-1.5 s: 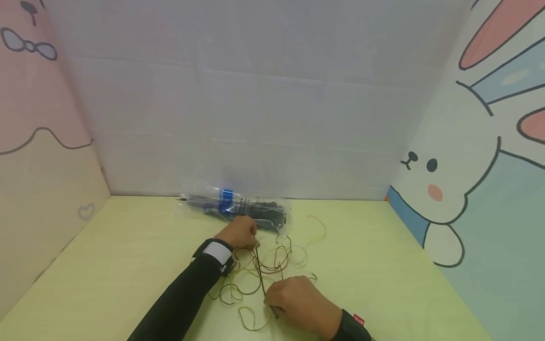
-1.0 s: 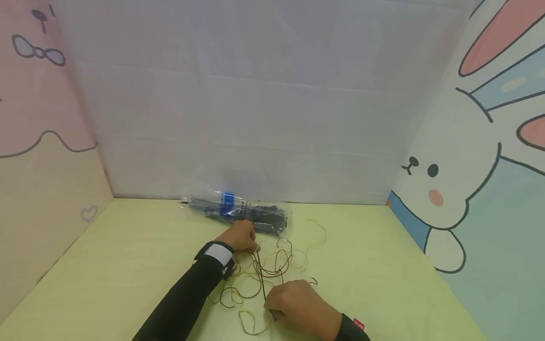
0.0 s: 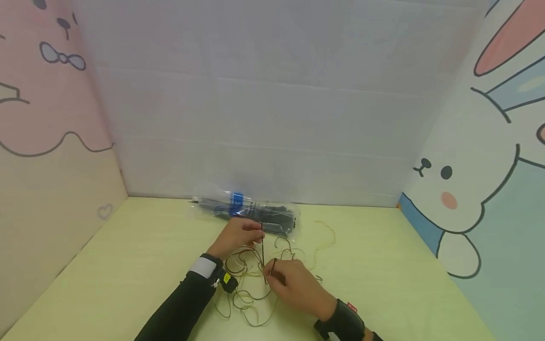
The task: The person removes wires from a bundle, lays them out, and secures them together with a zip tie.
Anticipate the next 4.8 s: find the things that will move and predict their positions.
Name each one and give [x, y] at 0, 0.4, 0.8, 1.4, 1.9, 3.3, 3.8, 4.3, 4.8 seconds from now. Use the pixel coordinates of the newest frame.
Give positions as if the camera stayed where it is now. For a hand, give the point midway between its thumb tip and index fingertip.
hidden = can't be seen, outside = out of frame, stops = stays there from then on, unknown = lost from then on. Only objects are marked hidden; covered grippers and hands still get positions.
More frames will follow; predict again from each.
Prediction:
black zip tie: [264, 267] [267, 260] [264, 260] [266, 262] [269, 262] [280, 240] [270, 238] [271, 243] [271, 244]
bunch of thin colored wires: [255, 277] [256, 276] [260, 274] [261, 275] [263, 275] [264, 273] [259, 273] [261, 274] [266, 275]
left hand: [263, 232] [268, 234] [277, 243] [282, 247] [283, 249] [268, 252] [266, 249] [267, 251] [266, 254]
right hand: [265, 279] [269, 269] [273, 256] [275, 258] [276, 263] [301, 231] [268, 276] [281, 280] [290, 285]

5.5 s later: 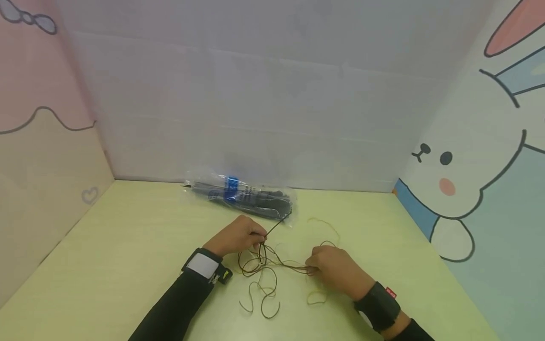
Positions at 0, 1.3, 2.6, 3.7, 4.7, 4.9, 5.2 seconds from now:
black zip tie: [269, 232] [273, 233] [274, 235] [277, 233] [279, 231] [284, 228] [284, 230]
left hand: [261, 243] [263, 245] [257, 249] [254, 250] [250, 251] stops
right hand: [308, 275] [320, 267] [291, 220] [305, 259] [282, 225] [280, 228] [277, 232]

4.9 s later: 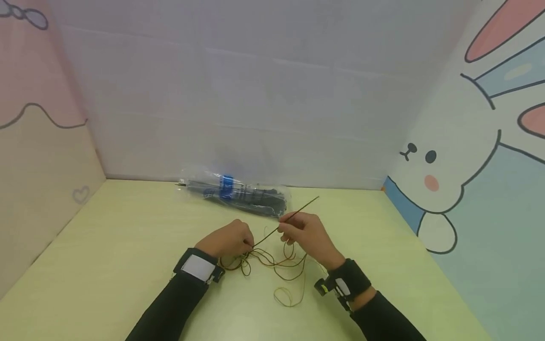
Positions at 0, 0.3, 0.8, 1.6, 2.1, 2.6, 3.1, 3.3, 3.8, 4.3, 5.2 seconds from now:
black zip tie: [281, 224] [281, 226] [289, 223] [291, 216] [284, 231] [288, 246] [265, 282] [258, 259] [248, 255] [230, 281] hidden
bunch of thin colored wires: [269, 260] [269, 260] [269, 264] [267, 258] [258, 245] [257, 237] [259, 236] [257, 234] [257, 231] [254, 232] hidden
left hand: [246, 249] [246, 250] [248, 254] [245, 244] [251, 238] [253, 237] [249, 236] [240, 234] [226, 229] [222, 232] unknown
right hand: [277, 225] [274, 229] [288, 221] [288, 217] [252, 239] [254, 240] [264, 242] [275, 243] [298, 239] [301, 237] unknown

